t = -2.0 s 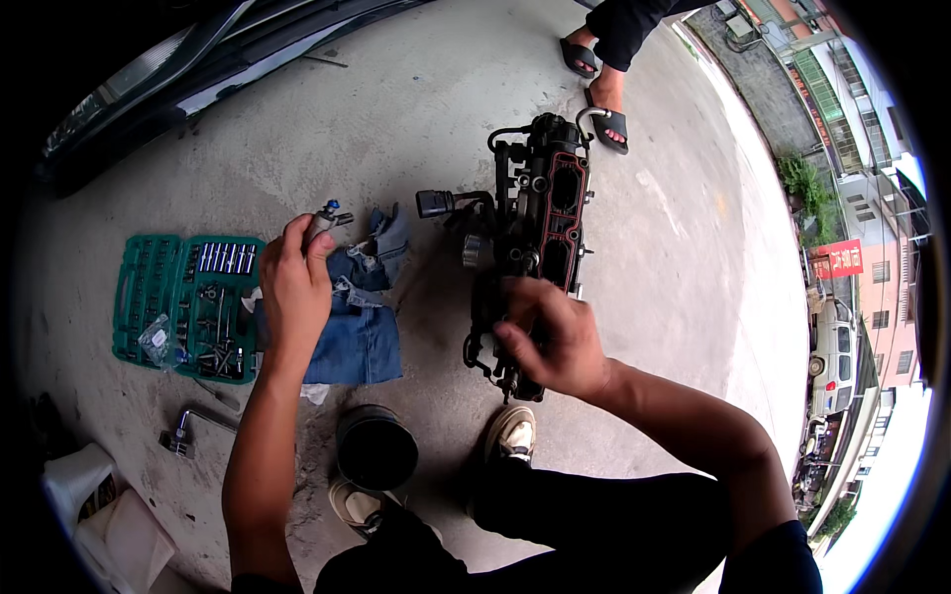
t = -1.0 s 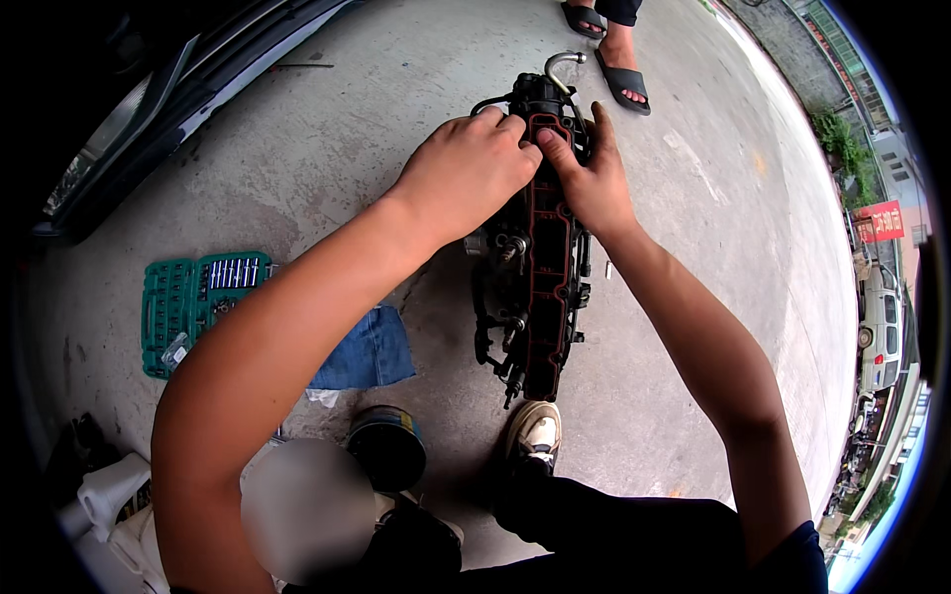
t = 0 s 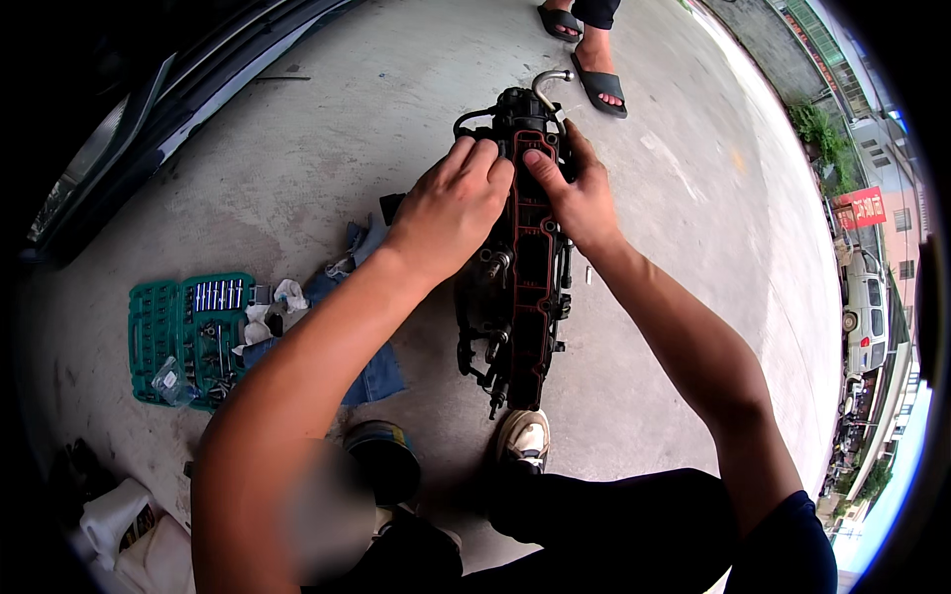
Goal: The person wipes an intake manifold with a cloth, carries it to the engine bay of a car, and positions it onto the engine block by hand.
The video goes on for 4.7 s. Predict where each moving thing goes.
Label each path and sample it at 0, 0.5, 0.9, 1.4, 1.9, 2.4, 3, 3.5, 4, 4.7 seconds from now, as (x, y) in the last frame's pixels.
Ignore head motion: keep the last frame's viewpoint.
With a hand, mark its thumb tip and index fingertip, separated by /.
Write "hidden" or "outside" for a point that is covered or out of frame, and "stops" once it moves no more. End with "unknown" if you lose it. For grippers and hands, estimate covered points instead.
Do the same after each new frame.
left hand: (499, 191)/(500, 167) (502, 184)/(503, 176) (469, 188)/(456, 122) (441, 211)/(449, 209) (384, 169)/(392, 164) (460, 115)/(469, 96) (492, 125)/(507, 117) (499, 121)/(513, 121) (506, 132)/(506, 123) (504, 131)/(514, 122)

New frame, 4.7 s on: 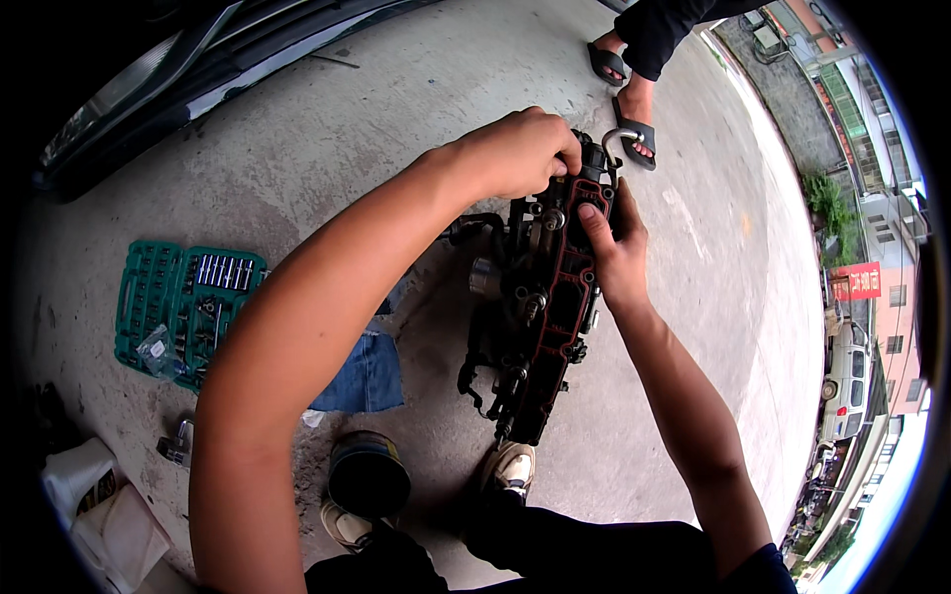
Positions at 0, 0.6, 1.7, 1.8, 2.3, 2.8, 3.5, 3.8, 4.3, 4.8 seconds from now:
left hand: (558, 171)/(568, 164) (553, 167)/(561, 164) (557, 232)/(574, 166) (555, 229)/(573, 168) (559, 165)/(565, 164) (553, 172)/(565, 172) (539, 172)/(551, 169) (531, 193)/(545, 164) (565, 247)/(554, 179) (528, 267)/(526, 223)
right hand: (582, 206)/(611, 179) (579, 206)/(611, 178) (581, 205)/(611, 178) (582, 206)/(613, 179) (558, 238)/(576, 200) (558, 232)/(563, 207) (560, 224)/(575, 162) (559, 220)/(568, 164) (562, 220)/(562, 165) (563, 243)/(566, 175)

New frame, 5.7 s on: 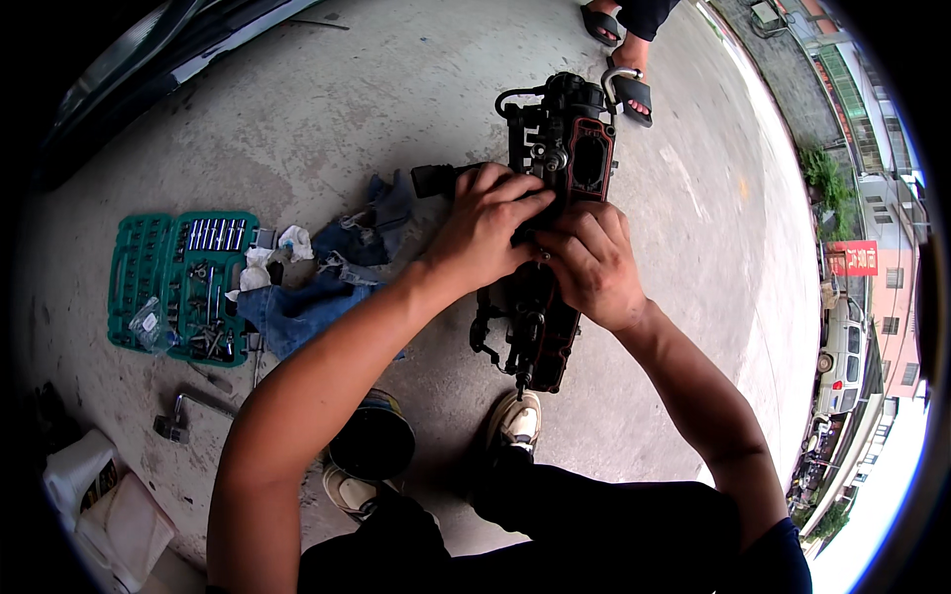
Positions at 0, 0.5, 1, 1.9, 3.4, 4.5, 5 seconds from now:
left hand: (533, 243)/(547, 195) (526, 242)/(553, 196) (518, 244)/(534, 180) (510, 313)/(516, 279) (494, 371)/(491, 362) (490, 361)/(487, 355) (384, 302)/(377, 284)
right hand: (551, 257)/(544, 241) (548, 251)/(550, 231) (596, 242)/(597, 200) (588, 256)/(612, 218) (560, 388)/(547, 352) (543, 414)/(523, 403) (551, 407)/(567, 421)

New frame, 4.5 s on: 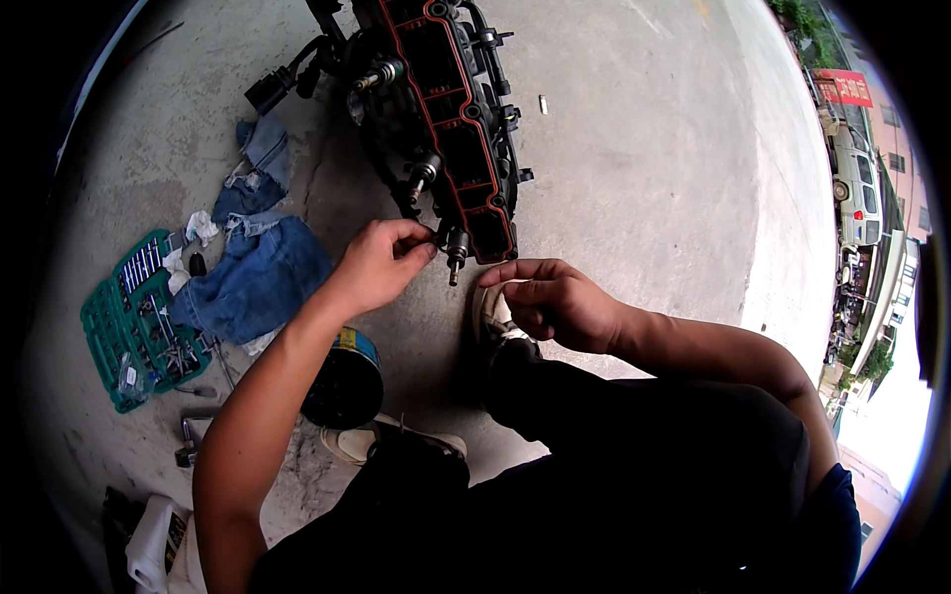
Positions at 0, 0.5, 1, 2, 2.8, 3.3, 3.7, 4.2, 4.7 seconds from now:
blue denim cloth: (256, 279) (248, 287) (283, 255) (267, 260) stops
thin metal pick with blue handle: hidden hidden hidden (315, 368) (490, 281) (489, 272) (486, 266) (491, 260) (488, 225)
left hand: (428, 249)/(426, 244) (297, 236)/(284, 222) (258, 276)/(253, 267) (320, 425)/(289, 401) (469, 288)/(445, 302) (462, 294)/(456, 296) (449, 305)/(443, 286) (448, 291)/(439, 267) (443, 279)/(433, 257)
right hand: (509, 293)/(482, 286) (482, 287)/(518, 299) (291, 270)/(277, 241) (418, 390)/(343, 375) (480, 310)/(496, 305) (483, 317)/(498, 312) (477, 310)/(488, 306) (483, 297)/(489, 297) (482, 257)/(494, 258)

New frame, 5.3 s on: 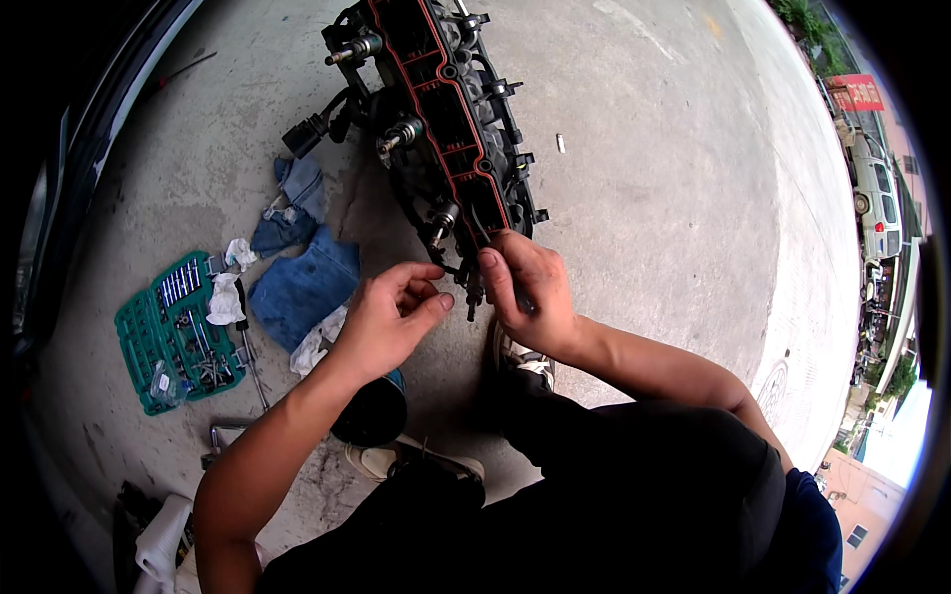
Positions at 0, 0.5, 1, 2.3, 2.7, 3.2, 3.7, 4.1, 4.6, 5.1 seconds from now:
thin metal pick with blue handle: (489, 242) (488, 238) (481, 238) (486, 183) (497, 197) (482, 181) (481, 188) (451, 267) (467, 113) (451, 89)
left hand: (447, 301)/(442, 276) (442, 254)/(440, 216) (436, 257)/(437, 217) (313, 197)/(350, 191) (328, 193)/(364, 190) (333, 199)/(365, 197) (335, 198)/(368, 198) (374, 212)/(394, 200) (301, 197)/(334, 223) (298, 204)/(337, 220)
right hand: (481, 262)/(493, 269) (479, 262)/(486, 263) (481, 266)/(483, 271) (449, 153)/(466, 171) (461, 172)/(478, 184) (444, 152)/(460, 164) (448, 156)/(459, 166) (449, 291)/(461, 293) (420, 97)/(443, 102) (401, 61)/(428, 77)

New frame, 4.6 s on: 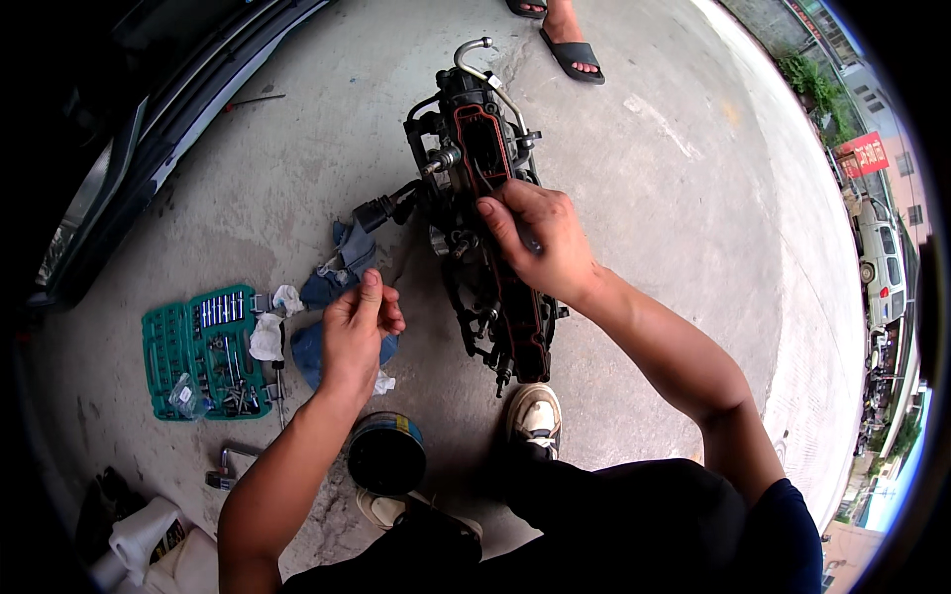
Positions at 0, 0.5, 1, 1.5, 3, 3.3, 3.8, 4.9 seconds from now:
blue denim cloth: (312, 350) (312, 350) (355, 335) (377, 313) (336, 315) (336, 330) (354, 331) (342, 332)
thin metal pick with blue handle: (520, 230) (510, 209) (506, 296) (410, 393) hidden (383, 353) hidden (405, 354)
left hand: (371, 271)/(394, 298) (364, 275)/(393, 295) (373, 329)/(356, 303) (357, 307)/(365, 318) (317, 309)/(317, 304) (319, 321)/(310, 309) (341, 336)/(352, 329) (303, 310)/(308, 324)
right hand: (486, 211)/(501, 217) (475, 178)/(492, 194) (488, 314)/(495, 319) (397, 381)/(401, 376) (419, 378)/(405, 362) (406, 395)/(370, 349) (357, 340)/(351, 317) (412, 356)/(414, 359)

